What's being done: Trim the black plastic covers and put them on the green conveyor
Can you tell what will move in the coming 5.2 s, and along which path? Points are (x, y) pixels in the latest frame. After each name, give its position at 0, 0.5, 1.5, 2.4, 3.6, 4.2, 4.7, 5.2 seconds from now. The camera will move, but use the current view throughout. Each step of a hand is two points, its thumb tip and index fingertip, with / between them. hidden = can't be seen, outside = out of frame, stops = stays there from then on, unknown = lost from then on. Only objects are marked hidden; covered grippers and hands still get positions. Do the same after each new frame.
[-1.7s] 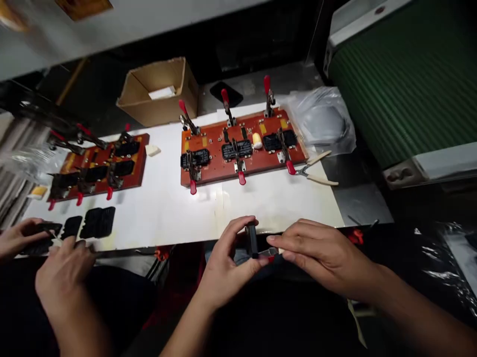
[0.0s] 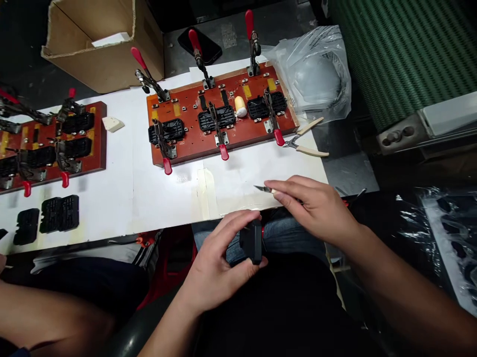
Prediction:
black plastic cover: (253, 241) (251, 228) (248, 219) (244, 224) (222, 215) (207, 198) (220, 193) (222, 189)
cream-handled craft knife: (274, 191) (284, 209) (276, 225) (267, 221) (290, 171) stops
small yellow-wrapped sponge roll: (240, 106) (240, 106) (240, 106) (240, 106) (240, 106) (230, 105) (235, 192) (240, 193)
left hand: (264, 257)/(259, 213) (262, 245)/(247, 201) (253, 234)/(249, 199) (253, 239)/(248, 204) (230, 226)/(224, 193) (217, 197)/(203, 176) (229, 208)/(214, 174) (235, 207)/(213, 170)
right hand: (279, 200)/(264, 187) (258, 220)/(267, 224) (255, 231)/(263, 229) (270, 223)/(253, 209) (247, 189)/(247, 189) (223, 99)/(221, 87) (233, 196)/(221, 185) (237, 195)/(226, 187)

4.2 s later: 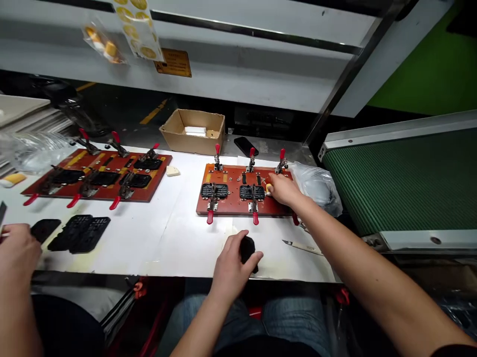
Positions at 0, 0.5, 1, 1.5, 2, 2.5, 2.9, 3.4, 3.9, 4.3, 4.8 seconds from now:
small yellow-wrapped sponge roll: (269, 188) (264, 253) (265, 256) (269, 262) (262, 232) (264, 243) (265, 238) (267, 244) (274, 264) (270, 262) (256, 244)
left hand: (257, 254)/(248, 233) (255, 268)/(252, 234) (260, 268)/(252, 230) (260, 266)/(252, 230) (260, 266)/(251, 230) (261, 266)/(252, 231) (261, 264)/(252, 230) (261, 265)/(252, 231) (261, 267)/(253, 232) (261, 275)/(252, 233) (260, 276)/(250, 231)
right hand: (270, 187)/(268, 179) (267, 256)/(260, 244) (267, 257)/(260, 247) (265, 255)/(261, 252) (256, 240)/(263, 237) (255, 241)/(263, 238) (259, 243)/(263, 239) (263, 248)/(263, 242) (269, 260)/(262, 257) (269, 265)/(265, 260) (254, 246)/(252, 242)

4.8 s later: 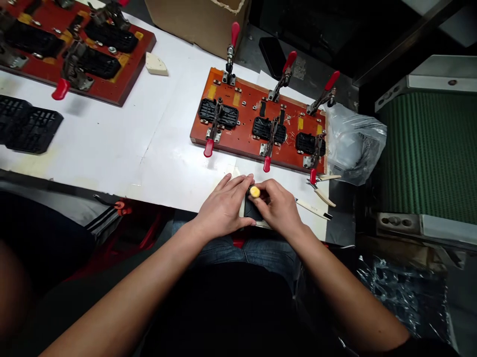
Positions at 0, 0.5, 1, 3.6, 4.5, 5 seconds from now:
black plastic cover: (253, 205) (253, 202) (256, 202) (128, 300) hidden hidden
small yellow-wrapped sponge roll: (255, 191) (258, 194) (295, 130) (287, 134) stops
orange air blow gun: (323, 247) (323, 247) (323, 247) (250, 269) (249, 263) (324, 255)
left hand: (253, 222)/(256, 175) (253, 221)/(255, 177) (254, 220)/(258, 179) (132, 267)/(136, 271) (186, 249)/(183, 252) unknown
right hand: (255, 193)/(254, 189) (259, 197)/(261, 192) (292, 127)/(303, 125) (250, 278)/(257, 264) (253, 272)/(258, 260) (321, 252)/(320, 245)

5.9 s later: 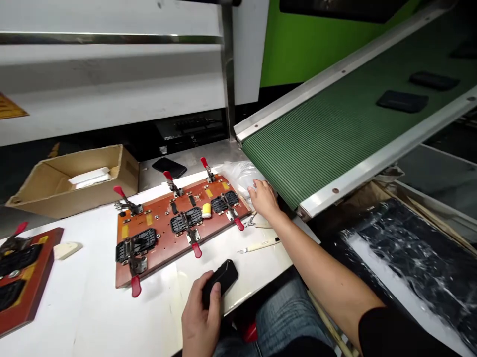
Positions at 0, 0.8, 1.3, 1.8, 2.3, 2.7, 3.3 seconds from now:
black plastic cover: (221, 281) (218, 280) (219, 277) (210, 271) (213, 289) (198, 324) (225, 295)
small clear plastic sleeve: hidden (243, 186) (249, 191) (225, 252) (217, 281) (201, 307) (227, 287)
left hand: (218, 287)/(212, 276) (216, 293)/(221, 283) (215, 291)/(220, 280) (218, 283)/(212, 269) (207, 292)/(206, 285) (195, 336)/(188, 320) (226, 343)/(216, 304)
right hand: (250, 190)/(252, 184) (242, 183)/(243, 183) (253, 192)/(248, 189) (230, 248)/(228, 249) (231, 266)/(227, 267) (224, 302)/(211, 301) (226, 343)/(206, 353)

